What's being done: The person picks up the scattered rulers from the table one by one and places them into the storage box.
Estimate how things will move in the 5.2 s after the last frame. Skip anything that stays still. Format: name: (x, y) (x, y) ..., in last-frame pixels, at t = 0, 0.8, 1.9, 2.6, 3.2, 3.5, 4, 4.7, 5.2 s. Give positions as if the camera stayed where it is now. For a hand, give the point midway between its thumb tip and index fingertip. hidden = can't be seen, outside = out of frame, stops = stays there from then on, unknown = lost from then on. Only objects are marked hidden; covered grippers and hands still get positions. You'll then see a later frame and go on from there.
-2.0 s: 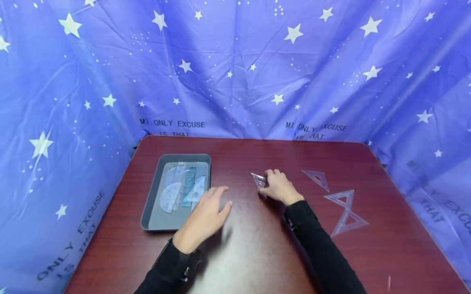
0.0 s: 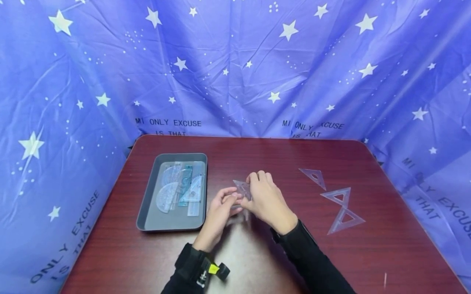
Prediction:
small clear set square with protractor markings: (244, 189) (238, 192) (186, 179) (185, 181) hidden hidden hidden (186, 180) (186, 180)
large clear 30-60 set square: (344, 220) (344, 220) (344, 220) (344, 220) (343, 220) (341, 221) (325, 220) (317, 214) (288, 199)
left hand: (239, 193) (242, 194) (193, 177) (181, 180) (192, 170) (204, 170) (217, 177) (227, 184) (257, 197)
right hand: (250, 192) (246, 196) (300, 204) (341, 207) (346, 221) (346, 223) (335, 226) (327, 220) (298, 204)

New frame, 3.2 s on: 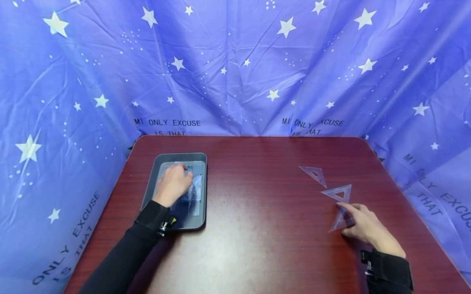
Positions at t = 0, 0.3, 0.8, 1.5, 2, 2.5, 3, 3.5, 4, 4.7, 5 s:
large clear 30-60 set square: (343, 219) (341, 220) (325, 219) (317, 213) (287, 198) (261, 197) (253, 199) (246, 199) (206, 190) (172, 183) (169, 182)
left hand: (191, 170) (203, 170) (216, 177) (226, 184) (257, 196) (265, 202) (257, 201) (243, 198) (205, 185) (171, 185) (169, 183)
right hand: (347, 219) (346, 220) (336, 224) (328, 218) (298, 202) (271, 203) (263, 204) (262, 204) (280, 205) (295, 210) (297, 211)

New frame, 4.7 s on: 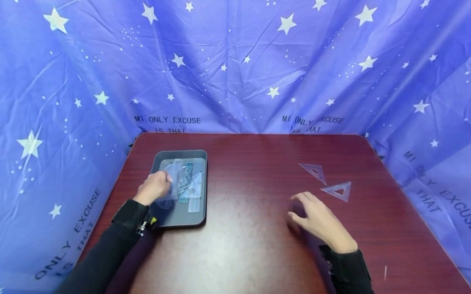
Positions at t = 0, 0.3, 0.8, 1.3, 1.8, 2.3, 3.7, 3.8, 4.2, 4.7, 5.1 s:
small clear 30-60 set square: (315, 171) (315, 171) (315, 171) (315, 171) (315, 171) (314, 170) (306, 172) (306, 172) (304, 173) (291, 173) (262, 185)
left hand: (172, 182) (170, 180) (165, 179) (178, 177) (215, 174) (236, 193) (243, 201) (243, 201) (247, 202) (251, 199) (256, 193)
right hand: (294, 207) (297, 208) (298, 207) (299, 206) (304, 200) (313, 180) (309, 173) (309, 173) (308, 175) (294, 174) (271, 185)

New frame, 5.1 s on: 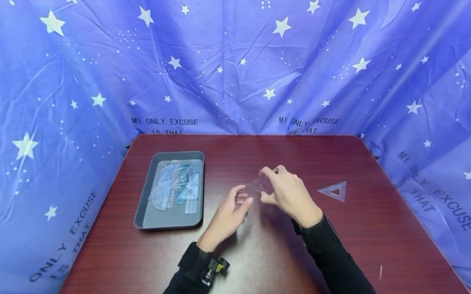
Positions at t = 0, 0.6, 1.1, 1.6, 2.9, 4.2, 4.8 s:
small clear 30-60 set square: (258, 185) (249, 194) (243, 194) (215, 178) (178, 178) hidden hidden
left hand: (252, 193) (252, 196) (246, 189) (214, 172) (175, 178) (204, 165) (221, 181)
right hand: (267, 185) (254, 199) (251, 194) (270, 193) (302, 206) (305, 196) (331, 189)

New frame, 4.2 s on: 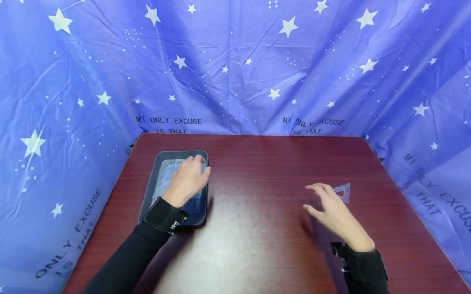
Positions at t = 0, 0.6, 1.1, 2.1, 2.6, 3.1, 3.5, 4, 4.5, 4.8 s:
clear 45-degree set square: (341, 193) (335, 191) (336, 192) (335, 190) (334, 189) (332, 187) (319, 179) (280, 188) (261, 194) (256, 193)
left hand: (209, 164) (225, 181) (231, 188) (236, 191) (238, 193) (239, 193) (244, 194) (258, 196) stops
right hand: (310, 197) (335, 190) (339, 194) (341, 191) (341, 193) (339, 192) (324, 184) (286, 191) (265, 199) (260, 198)

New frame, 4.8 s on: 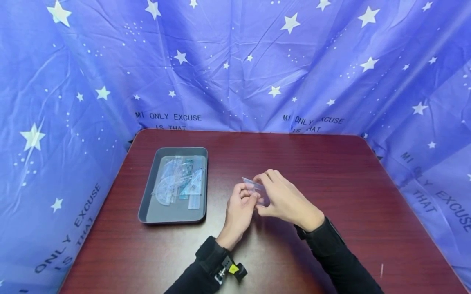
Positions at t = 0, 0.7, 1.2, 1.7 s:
clear 45-degree set square: (257, 189) (231, 182) (192, 181) (191, 180)
left hand: (259, 191) (227, 175) (191, 170) (190, 171)
right hand: (260, 195) (269, 187) (288, 190) (296, 196)

